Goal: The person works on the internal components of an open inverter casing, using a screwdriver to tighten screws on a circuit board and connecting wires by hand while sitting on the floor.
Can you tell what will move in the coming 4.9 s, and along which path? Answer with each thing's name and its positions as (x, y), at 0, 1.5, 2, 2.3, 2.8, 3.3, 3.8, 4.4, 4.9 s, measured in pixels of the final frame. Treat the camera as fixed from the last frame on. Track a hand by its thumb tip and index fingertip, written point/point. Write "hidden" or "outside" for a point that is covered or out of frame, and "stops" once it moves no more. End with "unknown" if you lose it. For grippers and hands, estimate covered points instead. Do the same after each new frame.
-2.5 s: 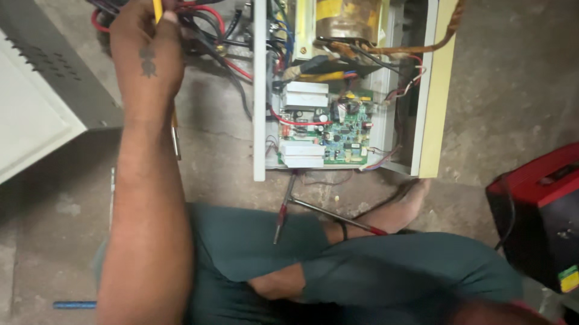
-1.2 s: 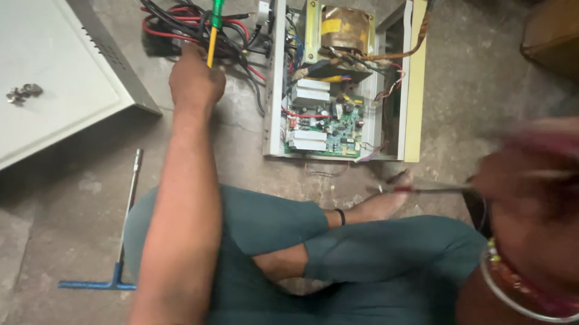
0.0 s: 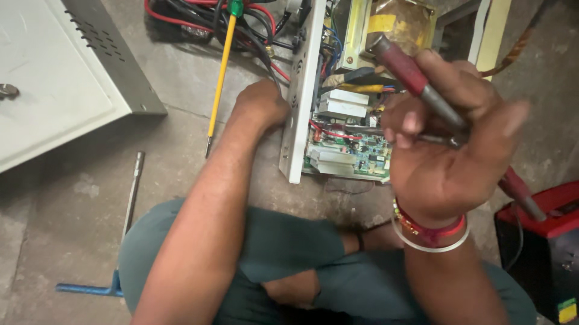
red-handled T socket wrench: (434, 138) (425, 92) (393, 92) (395, 91) (381, 95) (409, 106) (432, 234) (342, 234) (344, 221)
left hand: (280, 106)/(272, 101) (357, 119)/(372, 94) (359, 115)/(366, 85) (351, 117)/(358, 104) (345, 127)/(354, 85) (340, 123)/(356, 84) (341, 101)/(344, 83) (319, 68)/(324, 57) (328, 68)/(328, 53)
right hand: (517, 115)/(426, 77) (477, 36)/(406, 74) (415, 97)/(395, 59) (404, 89)/(416, 66) (388, 86)/(379, 79) (438, 95)/(413, 79) (415, 252)/(387, 231) (346, 223)/(343, 216) (348, 132)/(353, 131)

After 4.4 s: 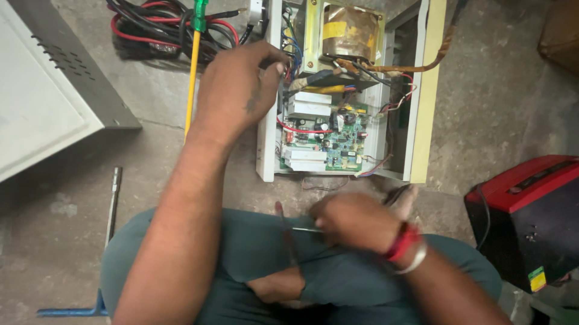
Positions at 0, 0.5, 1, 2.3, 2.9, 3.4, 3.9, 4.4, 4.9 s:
red-handled T socket wrench: (317, 230) (314, 219) stops
thin red wire: (304, 131) (294, 128) (296, 68) (303, 70) (307, 68) (303, 117) stops
green circuit board with heatsinks: (324, 135) (324, 135) (324, 135) (324, 135) (324, 135) (324, 135) (324, 135) (308, 140) (306, 144)
left hand: (279, 71)/(284, 62) (289, 71)/(288, 58) (297, 79)/(297, 70) (303, 80)/(300, 70) (302, 78)/(301, 67) (295, 61)/(293, 48) (283, 48)/(274, 38) (297, 182)/(288, 163) (293, 174)/(276, 146)
right hand: (320, 219)/(316, 212) (315, 132)/(320, 131) (312, 125)/(316, 114) (298, 129)/(293, 122) (301, 131)/(296, 124) (298, 132)/(298, 123) (298, 120)/(308, 114) (285, 161)/(291, 134) (293, 165)/(296, 135)

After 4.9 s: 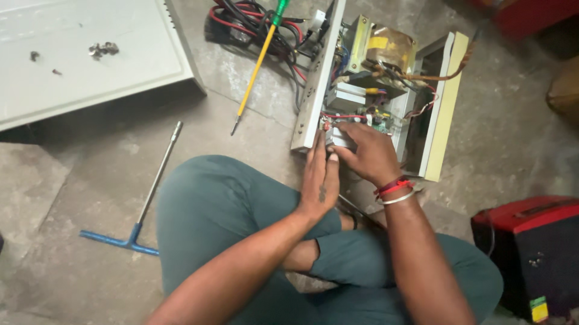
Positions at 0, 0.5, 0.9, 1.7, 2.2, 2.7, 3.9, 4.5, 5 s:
left hand: (331, 157)/(319, 133) (325, 138)/(323, 135) (326, 130)/(323, 126) (334, 122)/(330, 118) (334, 124)/(329, 121) (337, 123)/(333, 120) stops
right hand: (333, 149)/(340, 125) (336, 150)/(342, 127) (339, 146)/(343, 124) (349, 119)/(336, 109) (344, 109)/(350, 106) (346, 104)/(349, 102) (346, 101)/(352, 102) (342, 102)/(357, 102) (344, 103)/(357, 102)

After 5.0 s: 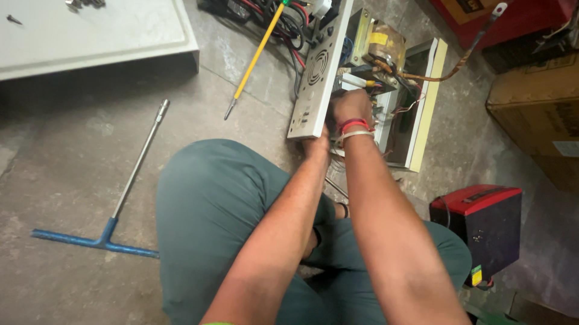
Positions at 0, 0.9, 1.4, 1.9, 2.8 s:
right hand: (331, 100)/(343, 100) (328, 98)/(342, 99) (334, 102)/(343, 103) (363, 110)/(360, 107) (327, 101)/(335, 101)

